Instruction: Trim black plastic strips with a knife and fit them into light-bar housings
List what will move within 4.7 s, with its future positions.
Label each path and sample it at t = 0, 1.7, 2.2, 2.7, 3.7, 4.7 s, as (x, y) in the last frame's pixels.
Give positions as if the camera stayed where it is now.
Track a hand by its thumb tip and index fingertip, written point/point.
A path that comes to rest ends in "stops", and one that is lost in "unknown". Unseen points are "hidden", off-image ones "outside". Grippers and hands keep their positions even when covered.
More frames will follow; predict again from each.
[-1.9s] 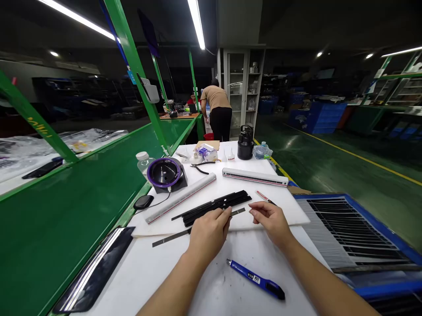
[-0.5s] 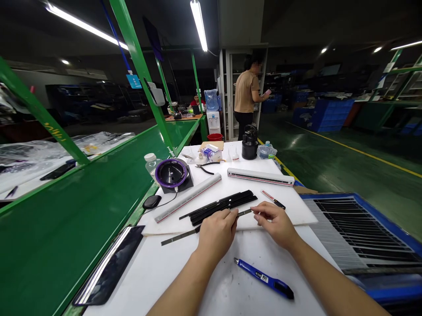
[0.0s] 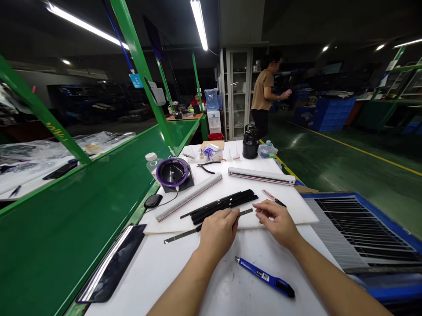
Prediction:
thin black plastic strip: (208, 226) hidden outside hidden hidden hidden
blue utility knife: (265, 276) hidden hidden outside outside outside

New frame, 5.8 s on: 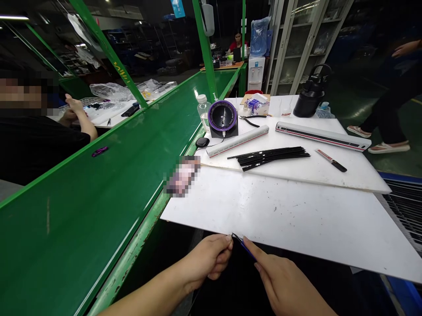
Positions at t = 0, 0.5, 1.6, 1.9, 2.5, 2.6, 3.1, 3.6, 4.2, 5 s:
thin black plastic strip: hidden hidden hidden hidden (213, 264) (214, 256) (216, 264) (202, 287) (203, 289) (201, 291)
blue utility knife: (248, 250) (242, 245) (241, 242) (242, 244) (258, 250) (258, 250) (248, 246) (240, 242) stops
right hand: (261, 263)/(242, 238) (265, 272)/(242, 241) (268, 276)/(243, 242) (264, 270)/(243, 242) (268, 266)/(252, 236) (268, 266)/(252, 236) (263, 263)/(244, 236) (262, 269)/(240, 239) (264, 273)/(239, 240) (265, 275)/(241, 241)

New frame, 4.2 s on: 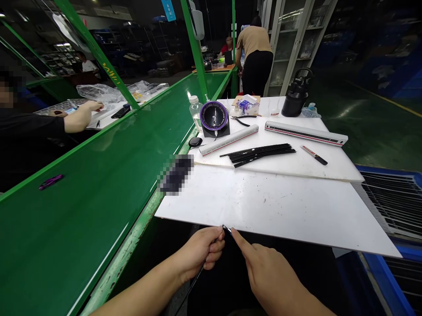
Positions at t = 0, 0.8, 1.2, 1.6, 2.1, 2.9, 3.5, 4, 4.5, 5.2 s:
thin black plastic strip: (197, 276) (195, 278) (194, 281) (188, 280) (187, 270) (188, 264) (196, 273) (200, 273) (200, 275) (198, 280)
blue utility knife: (231, 233) (231, 233) (234, 237) (232, 233) (263, 217) (272, 209) (244, 237) (238, 236) stops
left hand: (224, 229)/(220, 240) (224, 231)/(220, 241) (223, 231)/(220, 240) (222, 231)/(216, 238) (214, 224)/(209, 235) (210, 218)/(207, 230) (226, 227)/(224, 241) stops
right hand: (254, 259)/(231, 231) (255, 262)/(233, 233) (250, 255)/(232, 230) (249, 252)/(233, 229) (273, 237)/(260, 207) (276, 216)/(268, 197) (255, 249)/(238, 227) (255, 252)/(236, 228) (257, 255)/(236, 230) (261, 264)/(236, 233)

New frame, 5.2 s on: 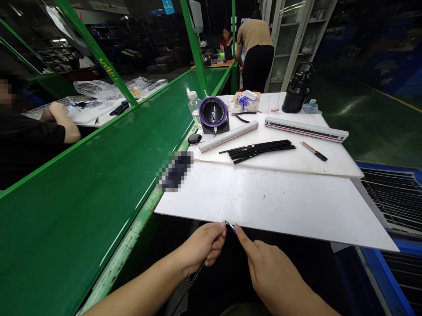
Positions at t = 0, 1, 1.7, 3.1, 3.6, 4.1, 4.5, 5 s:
thin black plastic strip: (197, 274) (198, 274) (193, 272) (217, 230) (223, 198) (229, 173) (232, 155) (238, 157)
blue utility knife: (235, 231) (234, 231) (234, 231) (277, 200) (267, 198) (273, 206) stops
left hand: (228, 223)/(224, 236) (228, 222)/(225, 235) (223, 221)/(220, 236) (219, 226)/(216, 239) unknown
right hand: (259, 259)/(235, 228) (262, 264)/(235, 230) (251, 249)/(232, 225) (290, 214)/(282, 187) (286, 206)/(267, 191) (284, 174)/(273, 170) (278, 150)/(274, 154) (284, 149)/(280, 152)

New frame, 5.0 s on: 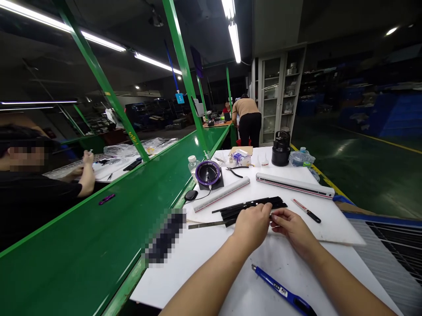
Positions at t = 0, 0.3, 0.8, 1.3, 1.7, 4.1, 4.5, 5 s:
thin black plastic strip: (229, 222) (249, 204) (252, 201) (253, 206) (251, 204) (258, 201) (260, 200) (267, 204)
white housing with red stripe: (223, 194) (223, 194) (220, 189) (250, 203) (245, 200) (256, 200) (257, 199) (264, 203)
left hand: (267, 220)/(271, 207) (242, 198)/(236, 185) (204, 199)/(200, 194) (200, 195)/(206, 196) (207, 202)/(208, 197) (226, 199)/(222, 191) (227, 199)/(221, 190) (234, 203)/(228, 195)
right hand: (272, 215)/(272, 216) (285, 206)/(286, 205) (289, 203)/(291, 201) (304, 202)/(305, 199) (300, 202)/(302, 201) unknown

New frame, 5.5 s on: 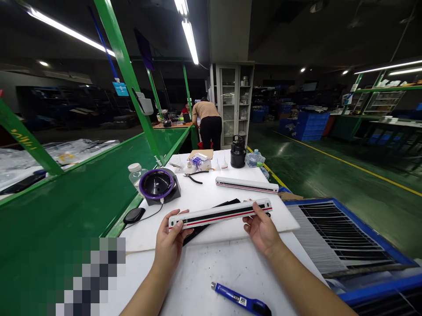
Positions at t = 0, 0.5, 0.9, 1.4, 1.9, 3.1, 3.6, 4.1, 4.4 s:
thin black plastic strip: (223, 214) (218, 213) (209, 220) (207, 222) (207, 203) (208, 220) (214, 215) stops
white housing with red stripe: (220, 213) (216, 213) (207, 214) (207, 216) (175, 202) (179, 209) stops
left hand: (184, 220)/(179, 212) (177, 219)/(173, 209) (171, 226)/(162, 212) (167, 227)/(163, 215) (132, 216)/(134, 215) (179, 225)/(181, 212) (182, 225)/(186, 221) stops
right hand: (254, 201)/(248, 203) (253, 201)/(249, 206) (247, 205)/(246, 212) (244, 210)/(244, 215) (238, 220)/(239, 217) (243, 216)/(240, 215) (248, 207)/(249, 201) stops

